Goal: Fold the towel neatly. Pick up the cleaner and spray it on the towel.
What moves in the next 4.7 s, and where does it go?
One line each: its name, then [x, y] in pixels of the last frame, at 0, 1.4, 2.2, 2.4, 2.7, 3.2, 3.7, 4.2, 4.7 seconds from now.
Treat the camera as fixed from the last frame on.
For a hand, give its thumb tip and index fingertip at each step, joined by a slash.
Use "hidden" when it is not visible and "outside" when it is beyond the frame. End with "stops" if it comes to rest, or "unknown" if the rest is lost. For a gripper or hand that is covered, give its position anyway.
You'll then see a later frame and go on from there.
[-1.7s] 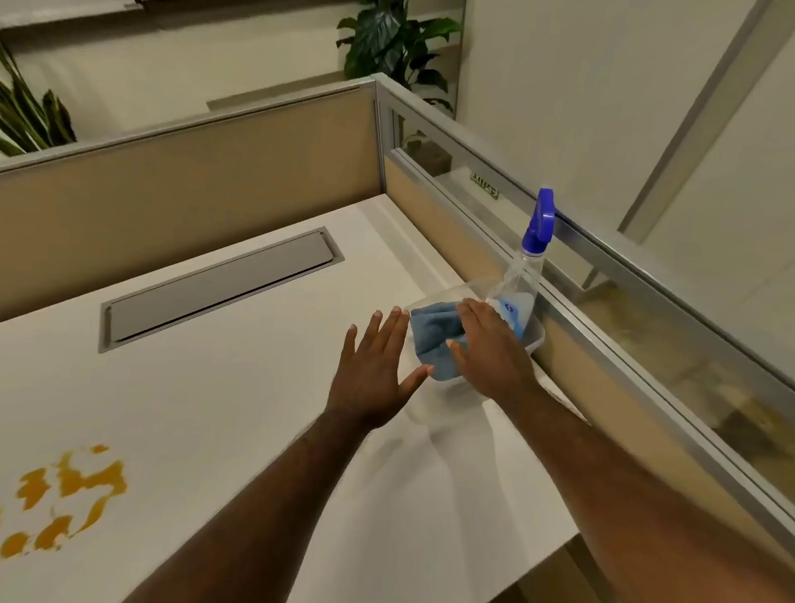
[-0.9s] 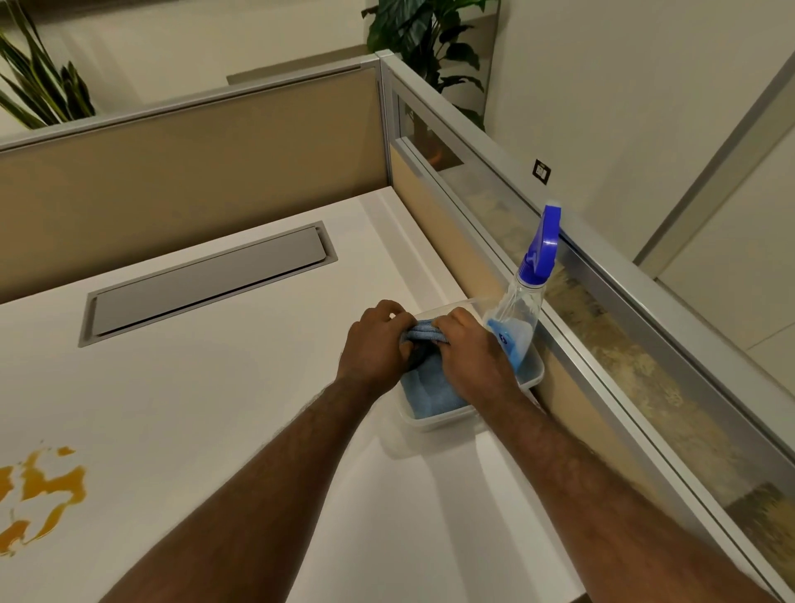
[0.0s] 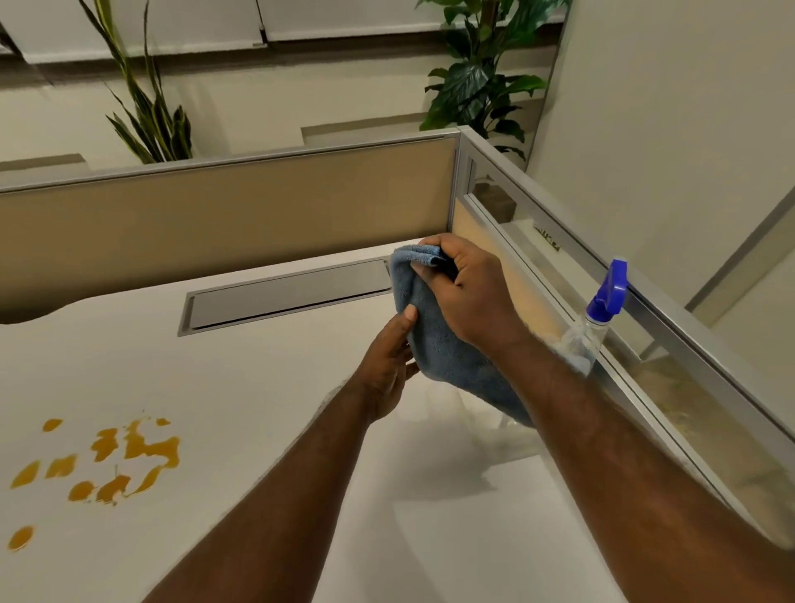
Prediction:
blue microfiber towel: [447, 342] [347, 350] [309, 344] [301, 318] [326, 410] [328, 419] [331, 419] [345, 317] [369, 344]
left hand: [416, 304]/[429, 308] [313, 314]/[330, 305] [264, 308]/[269, 303] [254, 297]/[254, 290] [280, 407]/[292, 408] [283, 399]/[273, 406] [304, 398]/[307, 410] [291, 326]/[318, 358] [359, 335]/[369, 335]
right hand: [417, 258]/[416, 248] [344, 286]/[343, 280] [349, 293]/[349, 268] [356, 287]/[352, 259] [375, 391]/[369, 385] [360, 378]/[371, 380] [349, 388]/[370, 391] [357, 346]/[358, 330] [372, 450]/[370, 383]

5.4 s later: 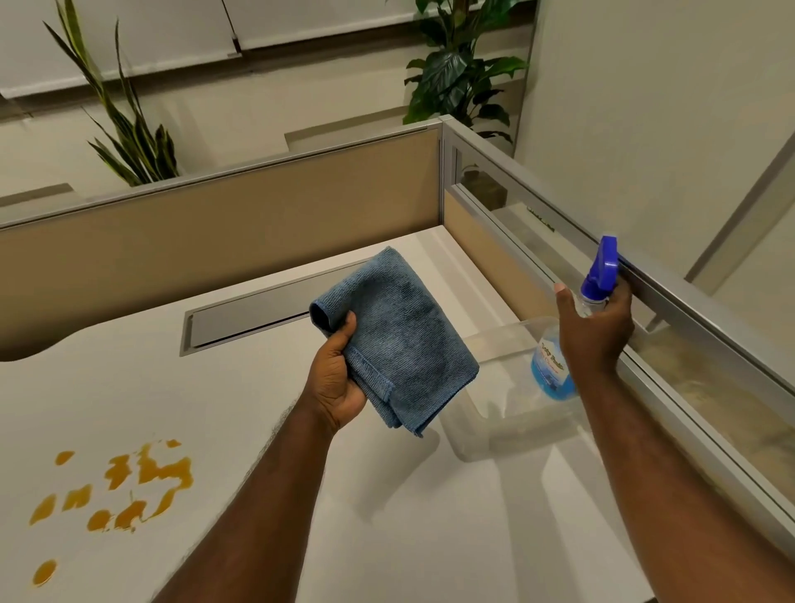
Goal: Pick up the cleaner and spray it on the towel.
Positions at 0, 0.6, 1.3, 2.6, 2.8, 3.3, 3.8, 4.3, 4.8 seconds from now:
blue microfiber towel: [397, 339] [387, 315] [329, 293] [327, 294] [328, 295] [312, 307] [277, 341] [260, 357] [248, 437]
cleaner spray bottle with blue nozzle: [579, 323] [557, 292] [419, 387] [423, 386] [424, 387] [454, 324] [410, 375] stops
left hand: [361, 317]/[375, 314] [349, 290]/[362, 291] [295, 268]/[322, 272] [292, 271]/[318, 274] [291, 271]/[318, 274] [256, 289]/[298, 289] [219, 332]/[257, 327] [201, 348]/[243, 342] [171, 427]/[233, 412]
right hand: [561, 285]/[595, 274] [535, 244]/[550, 229] [358, 312]/[377, 306] [359, 319]/[382, 298] [362, 318]/[384, 301] [432, 264]/[446, 259] [378, 328]/[407, 315] [349, 352]/[409, 317] [332, 430]/[333, 430]

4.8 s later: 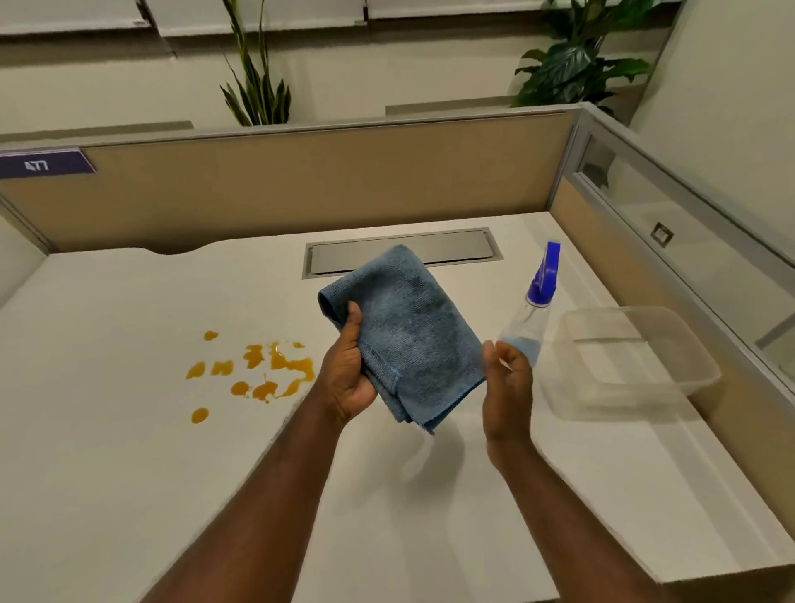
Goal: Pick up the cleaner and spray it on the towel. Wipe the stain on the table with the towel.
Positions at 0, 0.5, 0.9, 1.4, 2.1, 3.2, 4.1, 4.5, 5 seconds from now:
blue microfiber towel: [406, 336] [369, 456] [365, 381] [345, 363] [280, 357] [234, 366] [186, 340] [198, 415] [322, 373]
left hand: [360, 308]/[389, 316] [318, 408]/[349, 415] [218, 426]/[213, 421] [147, 434]/[133, 400] [142, 416]/[139, 388] [139, 414]/[131, 388] [120, 411]/[106, 386] [86, 417]/[77, 396] [106, 418]/[98, 394]
right hand: [487, 342]/[477, 347] [381, 410]/[357, 423] [370, 364]/[372, 356] [311, 357]/[335, 335] [240, 365]/[262, 336] [215, 396]/[218, 358] [162, 371]/[163, 342] [180, 459]/[170, 425] [293, 386]/[318, 359]

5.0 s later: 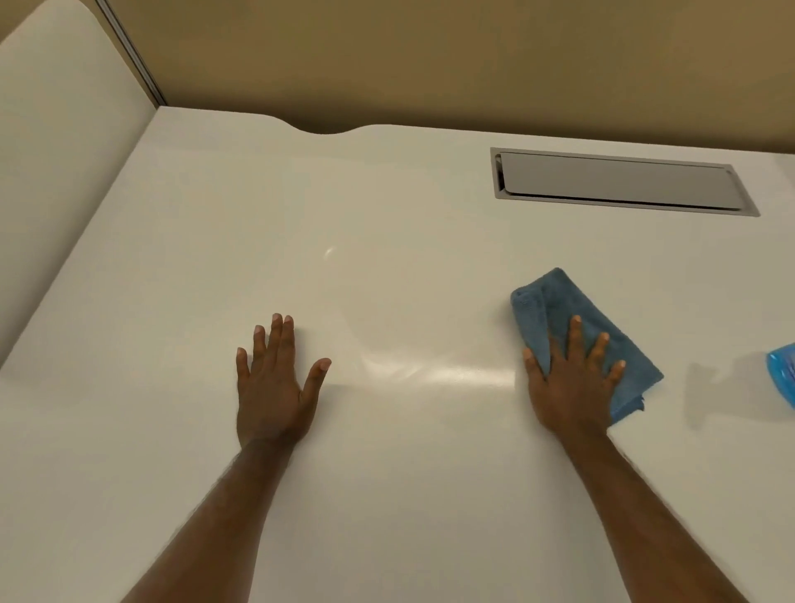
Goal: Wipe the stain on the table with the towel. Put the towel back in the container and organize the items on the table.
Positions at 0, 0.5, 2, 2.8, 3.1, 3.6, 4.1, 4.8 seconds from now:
blue microfiber towel: [581, 343] [531, 317] [370, 294] [395, 402] [441, 381] [612, 448] [789, 521] outside
left hand: [322, 358]/[288, 319] [344, 358]/[315, 314] [255, 369]/[252, 342] [264, 386]/[266, 348] [352, 368]/[388, 352] [552, 430]/[541, 398] [651, 465]/[725, 483] [788, 472]/[741, 435]
right hand: [533, 350]/[568, 321] [475, 312]/[508, 284] [351, 325]/[346, 290] [381, 397]/[374, 381] [503, 347]/[447, 353] [669, 435]/[661, 394] outside outside

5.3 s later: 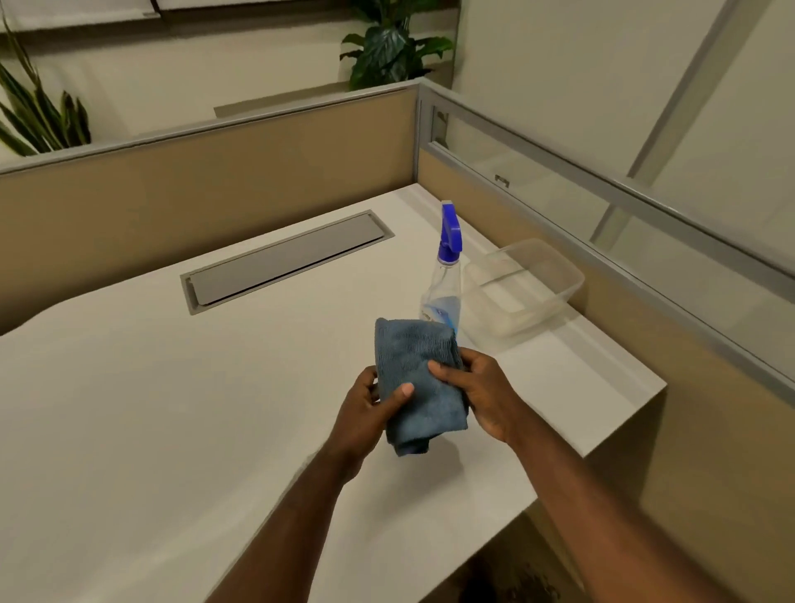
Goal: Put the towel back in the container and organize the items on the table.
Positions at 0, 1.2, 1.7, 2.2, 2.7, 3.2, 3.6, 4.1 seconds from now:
blue microfiber towel: [420, 383] [545, 246] [541, 254] [541, 255] [532, 263] [542, 256] stops
cleaner spray bottle with blue nozzle: [445, 276] [445, 276] [445, 276] [445, 276] [445, 276] [445, 276] [439, 282] [466, 246]
left hand: [413, 389]/[401, 369] [517, 266]/[485, 241] [514, 286]/[486, 254] [510, 283]/[494, 267] [508, 294]/[492, 284] [498, 336]/[485, 331] [462, 375]/[406, 345] [466, 375]/[410, 347]
right hand: [428, 364]/[427, 356] [518, 248]/[522, 231] [517, 270]/[517, 244] [519, 279]/[519, 265] [509, 298]/[503, 289] [481, 282]/[477, 262] [429, 298]/[440, 264] [459, 252]/[473, 232]

